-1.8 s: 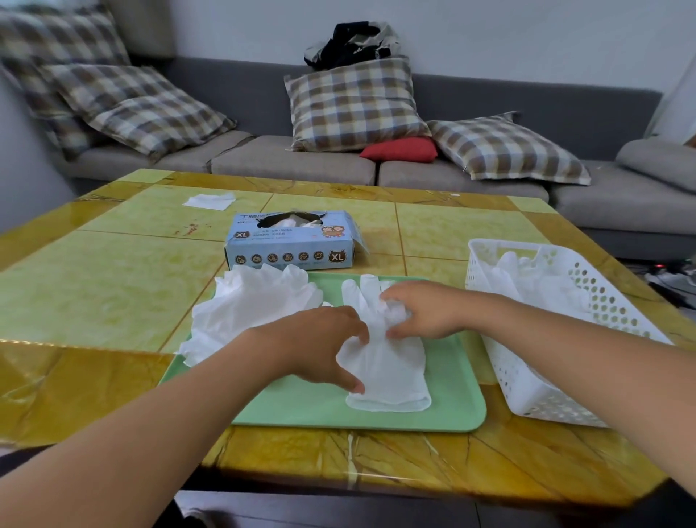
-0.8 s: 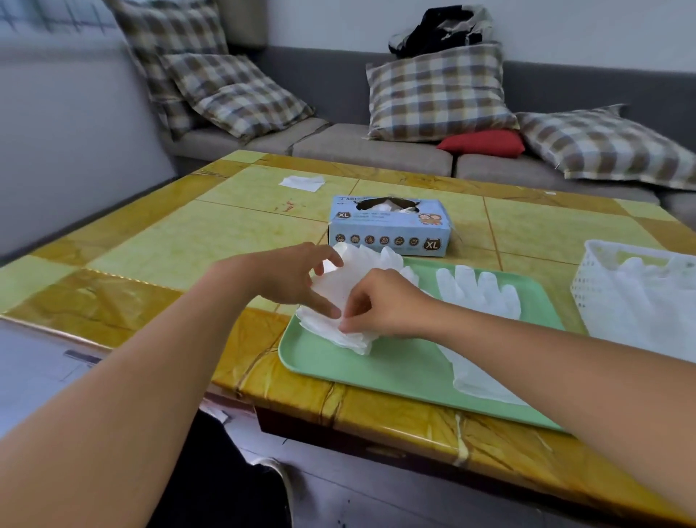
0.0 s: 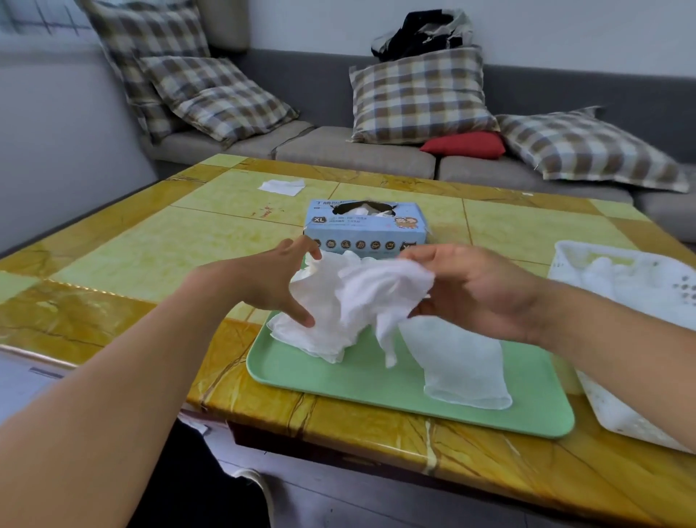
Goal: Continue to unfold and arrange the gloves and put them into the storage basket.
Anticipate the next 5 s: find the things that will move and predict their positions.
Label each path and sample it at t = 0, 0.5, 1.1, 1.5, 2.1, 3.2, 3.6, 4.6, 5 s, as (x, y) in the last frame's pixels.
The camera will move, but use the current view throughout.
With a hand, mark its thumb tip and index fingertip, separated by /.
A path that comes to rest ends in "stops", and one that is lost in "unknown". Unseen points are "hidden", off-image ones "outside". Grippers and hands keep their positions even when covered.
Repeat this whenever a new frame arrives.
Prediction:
white disposable glove: (381, 296) (436, 276) (470, 288) (466, 315) (470, 272) (470, 242) (464, 294) (451, 339) (452, 341)
left hand: (315, 325)/(320, 256) (452, 241)/(447, 243) (460, 256)/(463, 250) (455, 267)/(470, 248) (444, 286)/(467, 276) (440, 212)/(458, 165) (433, 303)/(450, 296) (427, 291)/(410, 277) (410, 318)/(407, 306)
right hand: (398, 270)/(386, 281) (490, 184)/(433, 240) (505, 253)/(488, 257) (485, 270)/(473, 274) (482, 281)/(478, 277) (503, 194)/(489, 190) (491, 301)/(478, 298) (493, 307)/(498, 292) (489, 309)/(489, 279)

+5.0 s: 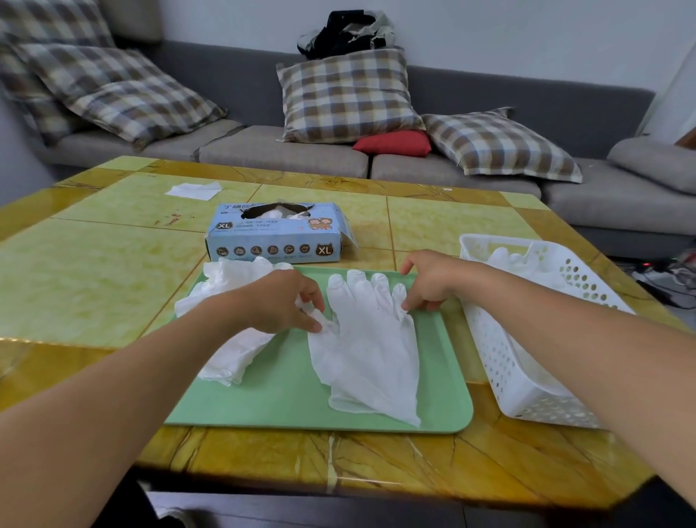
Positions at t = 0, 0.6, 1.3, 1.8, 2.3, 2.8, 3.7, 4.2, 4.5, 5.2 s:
white disposable glove: (348, 404) (348, 404) (348, 404) (348, 404) (356, 403) (378, 311) (626, 282) (586, 263) (569, 311) (531, 341)
white disposable glove: (368, 343) (365, 342) (371, 341) (365, 346) (378, 346) (408, 308) outside (673, 256) (645, 312) (581, 338)
left hand: (322, 325)/(320, 312) (332, 302)/(327, 297) (357, 339)/(333, 320) (361, 316)/(361, 288) (367, 407)/(367, 373) (368, 244)/(372, 254) (640, 137)/(620, 163) (586, 260)/(536, 263) (534, 353)/(539, 342) (517, 312)/(509, 295)
right hand: (402, 306)/(403, 276) (398, 269)/(390, 271) (356, 282)/(380, 284) (390, 320)/(379, 310) (392, 381)/(385, 381) (426, 208)/(378, 250) (670, 196)/(630, 186) (598, 276)/(595, 256) (592, 354)/(581, 347) (546, 356)/(505, 276)

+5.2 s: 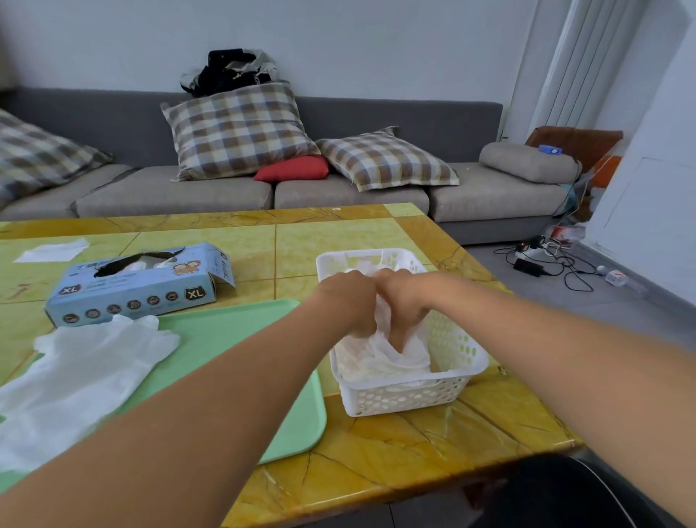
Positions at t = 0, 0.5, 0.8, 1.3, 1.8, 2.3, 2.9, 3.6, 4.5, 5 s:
white disposable glove: (381, 343) (391, 353) (380, 344) hidden hidden hidden hidden hidden hidden hidden
white disposable glove: (381, 337) (391, 349) (380, 339) (355, 310) stops
white disposable glove: hidden hidden hidden (28, 395) (63, 379) (133, 370) (171, 313) (196, 437) stops
white disposable glove: hidden hidden hidden hidden hidden hidden hidden hidden (15, 412) (130, 356)
left hand: (367, 318)/(361, 304) (384, 360)/(368, 318) (374, 337)/(364, 304) (49, 380)/(63, 366) (78, 357)/(86, 365) (146, 300)/(162, 309) (169, 334)/(148, 330) (108, 332)/(114, 333) (33, 346)/(60, 346) (114, 305)/(139, 298)
right hand: (395, 353)/(361, 287) (382, 370)/(347, 298) (380, 357)/(361, 300) (37, 446)/(57, 403) (126, 372)/(135, 387) (141, 319)/(141, 313) (210, 309)/(203, 311) (115, 391)/(127, 381) (48, 442)/(54, 444) (144, 252)/(136, 297)

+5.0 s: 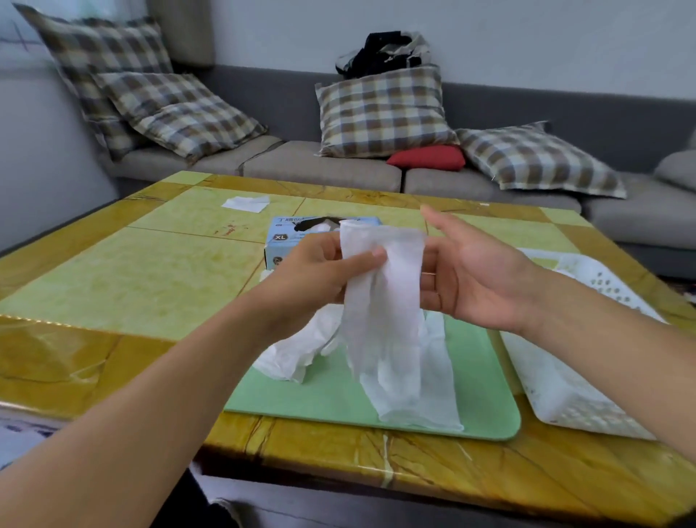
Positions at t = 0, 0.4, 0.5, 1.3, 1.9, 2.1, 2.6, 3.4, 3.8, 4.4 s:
white disposable glove: (433, 381) (433, 381) (433, 381) (433, 381) (433, 381) (433, 381) (416, 368) (468, 266) outside outside
white disposable glove: (383, 305) (414, 326) (420, 323) (409, 293) (414, 351) (413, 353) (412, 353) (465, 258) outside (695, 323)
left hand: (384, 258)/(391, 256) (396, 250)/(423, 254) (398, 244)/(421, 251) (382, 312)/(395, 306) (382, 391)/(391, 391) (381, 403)/(389, 390) (392, 395)/(398, 385) (451, 160)/(465, 179) (691, 139)/(677, 177) (687, 214)/(674, 203)
right hand: (412, 215)/(379, 254) (442, 274)/(415, 276) (447, 275)/(419, 279) (430, 315)/(426, 310) (444, 398)/(434, 391) (449, 431)/(431, 396) (445, 403)/(425, 396) (516, 205)/(487, 203) outside outside

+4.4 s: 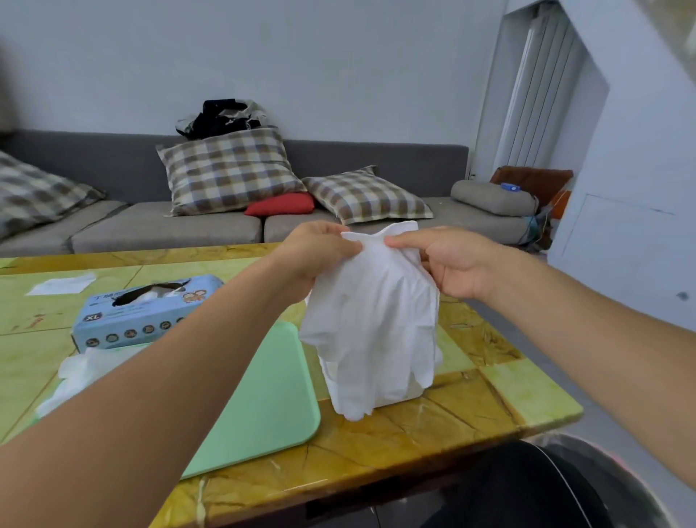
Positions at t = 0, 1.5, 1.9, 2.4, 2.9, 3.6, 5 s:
white disposable glove: (373, 321) (363, 353) (362, 347) hidden hidden hidden hidden
white disposable glove: (373, 316) (364, 351) (344, 310) stops
white disposable glove: hidden hidden hidden (101, 400) (110, 405) (198, 386) (220, 375)
left hand: (360, 248)/(358, 240) (350, 349)/(340, 330) (343, 320)/(338, 304) (80, 390)/(96, 369) (76, 409)/(101, 367) (103, 399)/(122, 336) (216, 436)/(221, 423)
right hand: (383, 245)/(376, 249) (363, 374)/(334, 316) (342, 335)/(332, 306) (120, 446)/(99, 424) (147, 402)/(144, 414) (196, 337)/(178, 353) (259, 410)/(251, 407)

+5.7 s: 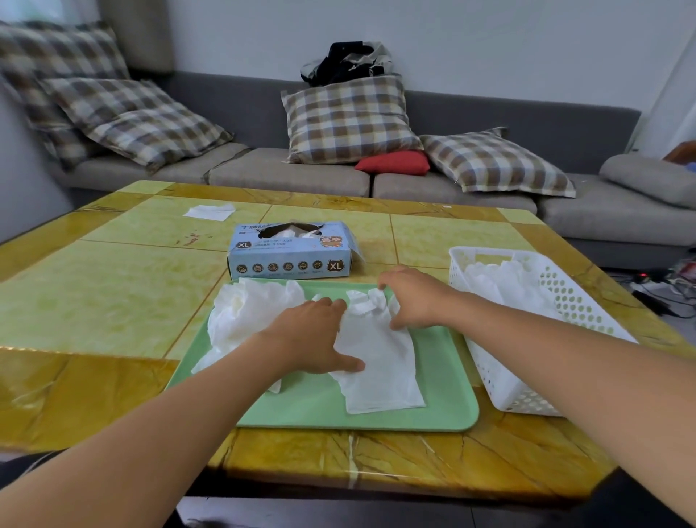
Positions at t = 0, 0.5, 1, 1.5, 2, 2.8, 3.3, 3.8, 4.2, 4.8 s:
white disposable glove: (375, 354) (375, 350) (380, 378) stops
white disposable glove: hidden hidden (269, 334) (256, 332) (283, 301) (333, 339) (387, 297) (377, 296) (378, 323) (374, 340)
left hand: (364, 364)/(347, 312) (367, 360)/(338, 296) (277, 348)/(289, 294) (218, 390)/(247, 270) (273, 358)/(257, 264) (251, 338)/(256, 290) (377, 261)/(376, 248) (368, 224)/(369, 234) (352, 347)/(349, 347) (359, 396)/(358, 382)
right hand: (393, 326)/(385, 299) (390, 338)/(384, 300) (326, 337)/(324, 320) (272, 334)/(275, 342) (305, 287)/(299, 298) (331, 272)/(322, 295) (382, 265)/(361, 253) (403, 233)/(399, 239) (403, 344)/(404, 342) (407, 364)/(395, 367)

